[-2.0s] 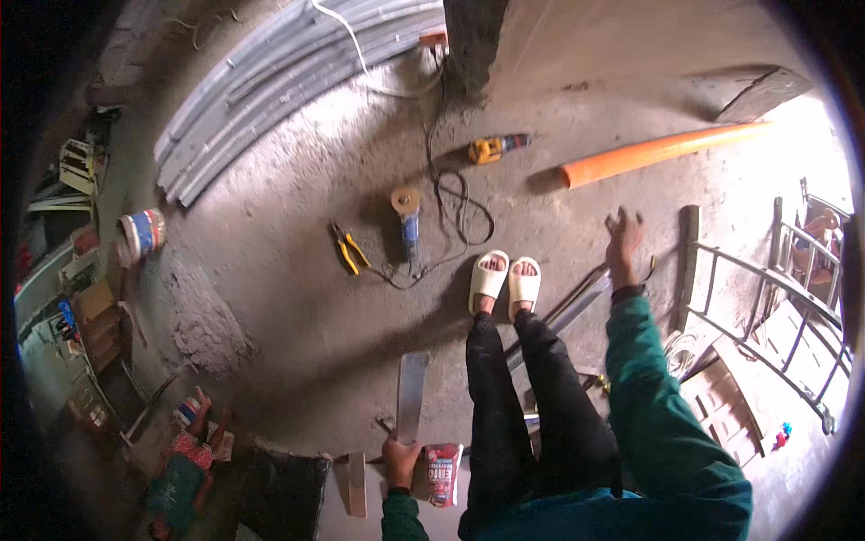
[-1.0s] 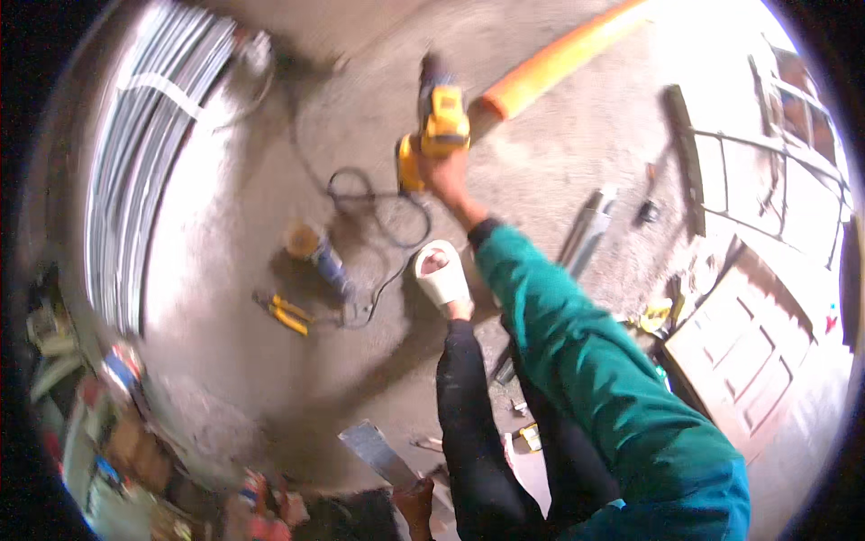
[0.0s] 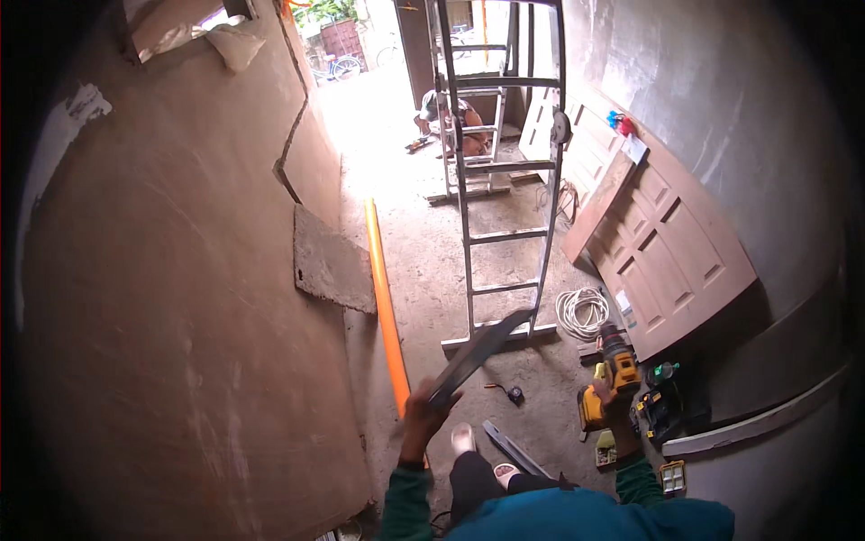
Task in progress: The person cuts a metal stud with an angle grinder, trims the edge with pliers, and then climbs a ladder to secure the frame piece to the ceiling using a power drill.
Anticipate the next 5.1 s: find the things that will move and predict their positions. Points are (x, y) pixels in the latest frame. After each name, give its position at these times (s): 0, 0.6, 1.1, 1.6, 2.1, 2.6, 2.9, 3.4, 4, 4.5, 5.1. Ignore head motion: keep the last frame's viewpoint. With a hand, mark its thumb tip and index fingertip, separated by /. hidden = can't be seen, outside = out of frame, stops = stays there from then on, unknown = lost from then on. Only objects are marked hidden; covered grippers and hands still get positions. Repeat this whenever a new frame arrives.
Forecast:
yellow cordless drill: (614, 377) (649, 265) (641, 264) (658, 292) (669, 313) (655, 320) (653, 294) (690, 192) (668, 46) outside outside
short metal stud piece: (466, 361) (596, 152) (620, 164) (609, 185) (635, 254) (634, 306) (630, 280) (640, 170) (652, 58) (634, 1) outside
left hand: (459, 396)/(445, 384) (590, 166)/(607, 149) (628, 185)/(652, 163) (621, 205)/(634, 183) (604, 236)/(632, 215) (504, 213)/(503, 206) (503, 209)/(503, 198) (478, 9)/(479, 2) outside outside outside
right hand: (597, 385)/(605, 366) (663, 230)/(668, 228) (659, 216)/(667, 218) (667, 214)/(674, 215) (669, 267)/(684, 283) (665, 296)/(674, 313) (666, 267)/(676, 287) (691, 163)/(715, 165) (671, 31)/(682, 32) outside outside

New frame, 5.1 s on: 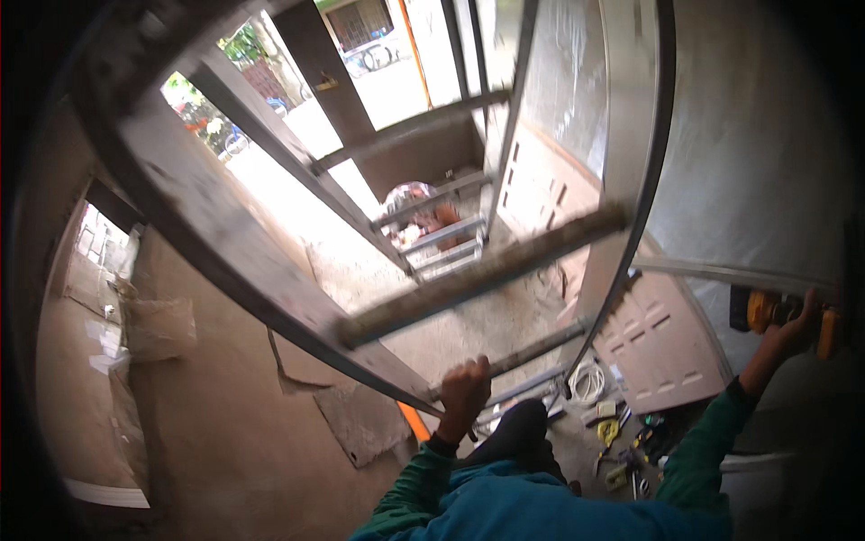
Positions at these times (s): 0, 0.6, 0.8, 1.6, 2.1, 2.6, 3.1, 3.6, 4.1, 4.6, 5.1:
left hand: (482, 370)/(481, 373) (470, 363)/(470, 347) (514, 360)/(515, 343) unknown

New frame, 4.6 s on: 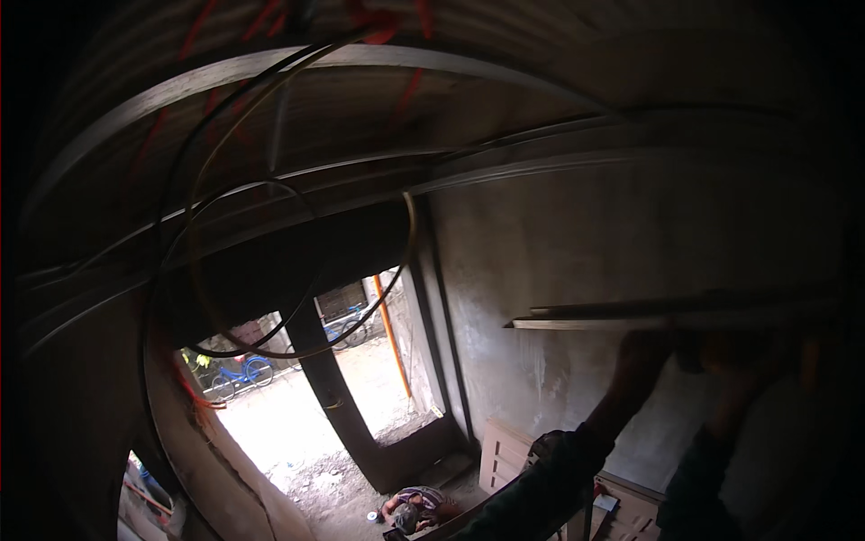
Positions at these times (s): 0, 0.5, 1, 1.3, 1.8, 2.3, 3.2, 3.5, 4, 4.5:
yellow cordless drill: (760, 354) (775, 326) (710, 389) (703, 393) (683, 415) (761, 352) (762, 350) (753, 349) (684, 376) (751, 348)
short metal stud piece: (676, 316) (727, 177) (555, 61) (539, 16) (546, 15) hidden hidden (781, 87) (612, 75) (763, 67)
left hand: (663, 351)/(672, 329) (644, 227)/(633, 200) (587, 65)/(578, 42) outside (566, 25)/(554, 18) (804, 124)/(793, 91) (789, 90)/(780, 81) (763, 73)/(755, 65) (649, 62)/(635, 62) (734, 57)/(724, 47)
right hand: (770, 309)/(773, 296) (767, 306)/(772, 296) (712, 370)/(718, 370) (697, 376)/(704, 367) (686, 399)/(691, 401) (754, 347)/(757, 345) (755, 346)/(760, 334) (747, 343)/(751, 336) (685, 371)/(699, 355) (742, 340)/(746, 338)

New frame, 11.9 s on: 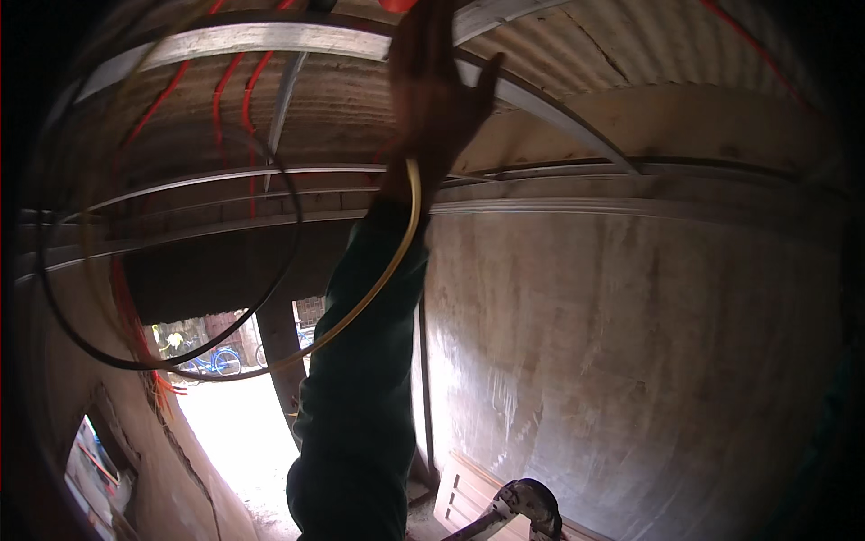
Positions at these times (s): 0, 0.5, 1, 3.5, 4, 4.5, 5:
short metal stud piece: (507, 11) (499, 1) outside hidden hidden hidden hidden
left hand: (497, 44)/(461, 10) (470, 20)/outside (538, 22)/outside (644, 419)/(624, 429) (648, 414)/(626, 424) (664, 420)/(657, 420) (740, 366)/(737, 363)

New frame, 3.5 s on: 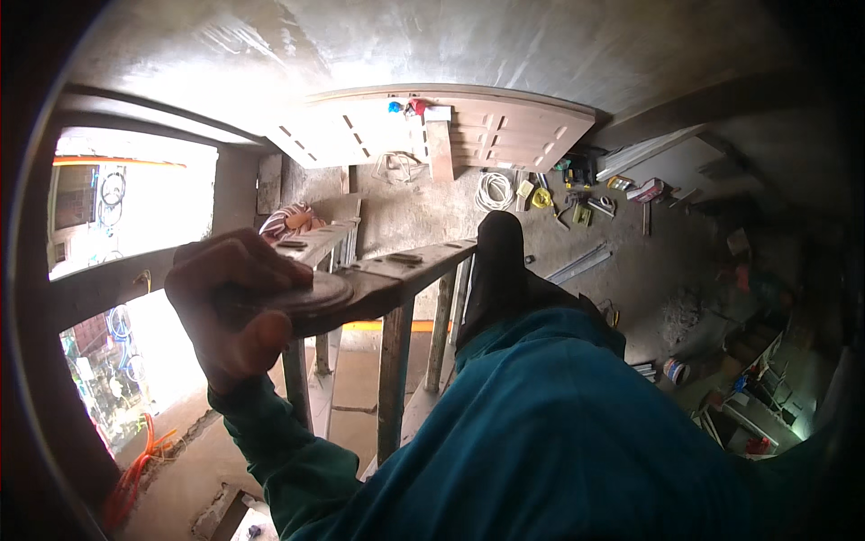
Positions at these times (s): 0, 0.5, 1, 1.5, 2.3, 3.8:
left hand: (292, 329)/(273, 283) (295, 296)/(267, 260) (453, 214)/(402, 212) unknown

